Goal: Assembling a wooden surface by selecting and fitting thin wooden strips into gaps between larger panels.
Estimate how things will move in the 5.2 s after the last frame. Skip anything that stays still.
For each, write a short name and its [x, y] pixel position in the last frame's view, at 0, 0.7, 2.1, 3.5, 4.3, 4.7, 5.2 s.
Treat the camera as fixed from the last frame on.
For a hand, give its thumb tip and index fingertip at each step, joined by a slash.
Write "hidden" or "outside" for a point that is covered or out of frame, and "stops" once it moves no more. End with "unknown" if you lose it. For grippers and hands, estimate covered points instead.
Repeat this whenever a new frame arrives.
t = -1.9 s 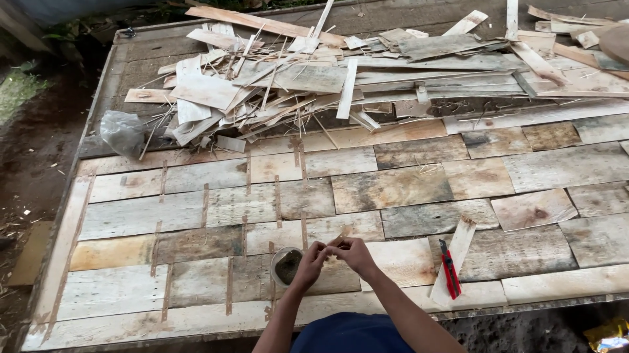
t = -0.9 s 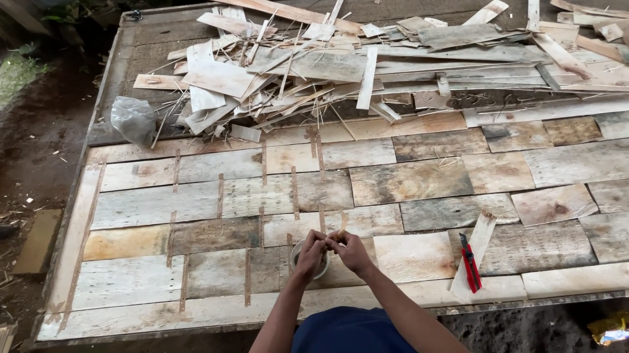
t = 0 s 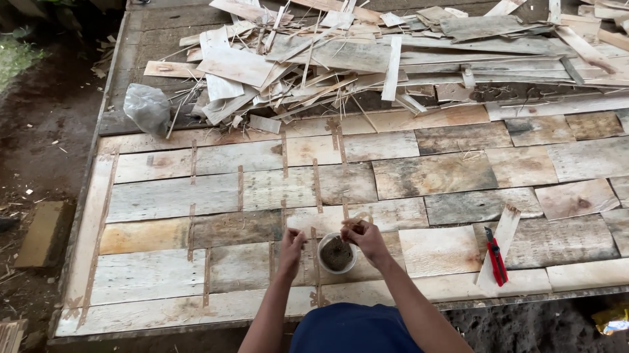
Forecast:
brown paper tape strip: [354, 222] [325, 215] [312, 240] [309, 243] [312, 240] stops
small roll of brown tape: [294, 238] [281, 253] stops
left hand: [303, 232]/[301, 234] [322, 256]/[319, 254] [334, 270]/[341, 254] [339, 275]/[339, 247] [346, 275]/[340, 246] stops
right hand: [340, 228]/[341, 226] [329, 218]/[328, 210] [349, 251]/[346, 253] [344, 252]/[340, 261] stops

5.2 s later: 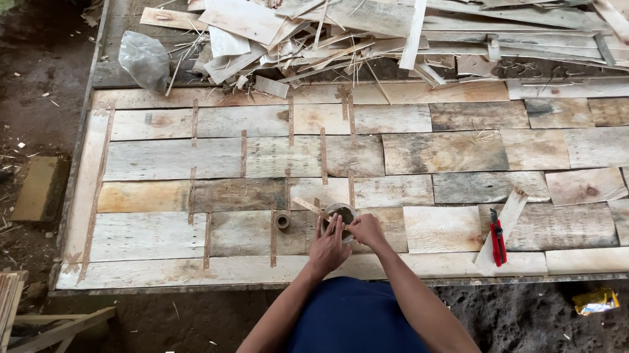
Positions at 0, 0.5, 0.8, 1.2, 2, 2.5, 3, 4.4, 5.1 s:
brown paper tape strip: [318, 212] [342, 226] [347, 228] [357, 227] [394, 209] [431, 188] [417, 187] [414, 185] [419, 182]
left hand: [349, 247]/[343, 217] [351, 246]/[340, 217] [351, 245]/[340, 217] [352, 247]/[342, 217] [361, 244]/[350, 227] [343, 238]/[338, 229] [418, 191]/[421, 186] [414, 181]/[408, 163] [411, 183]/[408, 162]
right hand: [349, 228]/[347, 233] [354, 230]/[356, 231] [362, 229]/[364, 230] [374, 227]/[375, 230] [424, 199]/[422, 200] [436, 190]/[436, 191] [426, 195]/[427, 191] [428, 177]/[430, 162] [428, 173]/[433, 162]

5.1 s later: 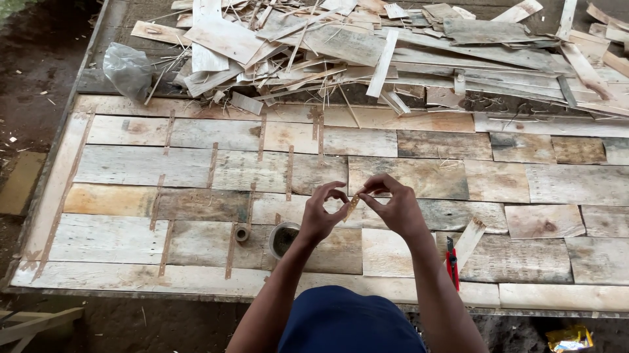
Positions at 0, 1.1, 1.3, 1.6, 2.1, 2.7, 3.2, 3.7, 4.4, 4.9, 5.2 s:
brown paper tape strip: [352, 205] [350, 194] [351, 195] [354, 188] [355, 175] [352, 178] [350, 176] stops
left hand: [348, 205]/[345, 185] [342, 208]/[340, 193] [343, 210]/[340, 194] [341, 209]/[341, 196] [347, 214]/[342, 203] stops
right hand: [358, 197]/[364, 187] [361, 187]/[363, 175] [361, 185]/[364, 174] [366, 175]/[369, 163] [367, 143]/[370, 133] [354, 147]/[354, 137] [350, 147]/[352, 141] stops

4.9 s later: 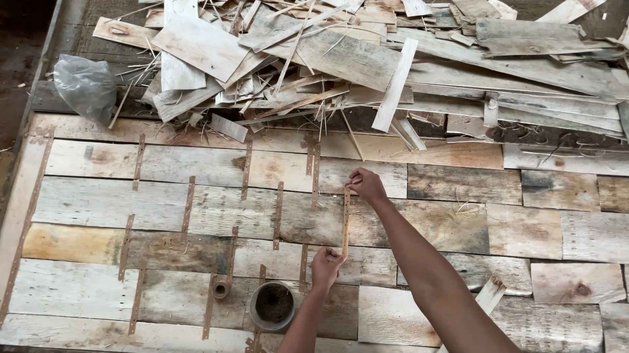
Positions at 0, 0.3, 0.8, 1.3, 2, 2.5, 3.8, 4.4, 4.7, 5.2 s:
right hand: [345, 188]/[349, 179] [346, 187]/[350, 179] [346, 187]/[349, 179] [347, 187]/[348, 178] [345, 183]/[355, 183] [345, 194]/[359, 194] [345, 201]/[359, 201] [349, 210]/[356, 211] [347, 215]/[357, 212] [346, 225]/[357, 216]

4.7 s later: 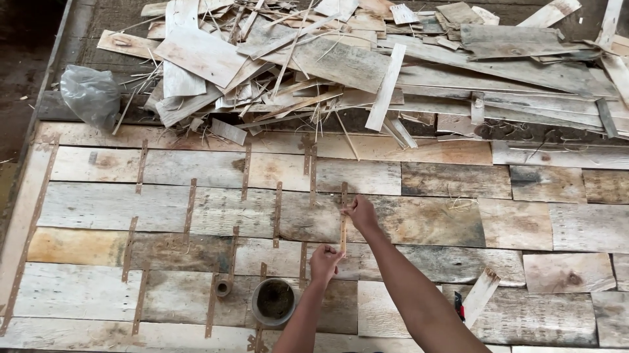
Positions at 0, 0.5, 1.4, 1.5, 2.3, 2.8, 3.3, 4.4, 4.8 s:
left hand: [343, 253]/[335, 254] [344, 255]/[336, 254] [344, 256]/[335, 256] [344, 257]/[335, 256] [339, 264]/[335, 263] [332, 261]/[337, 245] [331, 264]/[337, 245] [338, 267]/[346, 247] [343, 262]/[346, 248]
right hand: [344, 211]/[353, 208] [343, 220]/[353, 211] [343, 230]/[356, 221] [341, 234]/[355, 223] [343, 235]/[354, 223] [343, 238]/[355, 225] [342, 248]/[352, 225] [345, 237]/[343, 217] [345, 225]/[343, 207]

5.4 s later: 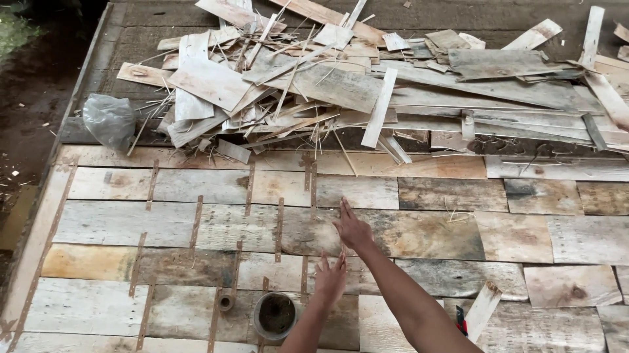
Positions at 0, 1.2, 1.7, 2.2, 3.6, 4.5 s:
red utility knife: [461, 324] [461, 324] [461, 324] [461, 324] [452, 340] outside
pale wooden strip with ragged end: [476, 320] [476, 320] [476, 320] [476, 320] [473, 338] outside
left hand: [340, 279]/[345, 258] [337, 281]/[346, 262] [337, 280]/[344, 263] [339, 293]/[342, 270] [352, 311]/[349, 293] outside/[379, 323]
right hand: [333, 220]/[342, 201] [345, 253]/[341, 236] [351, 274]/[342, 259] [370, 301]/[373, 297] [453, 345]/[480, 351] outside

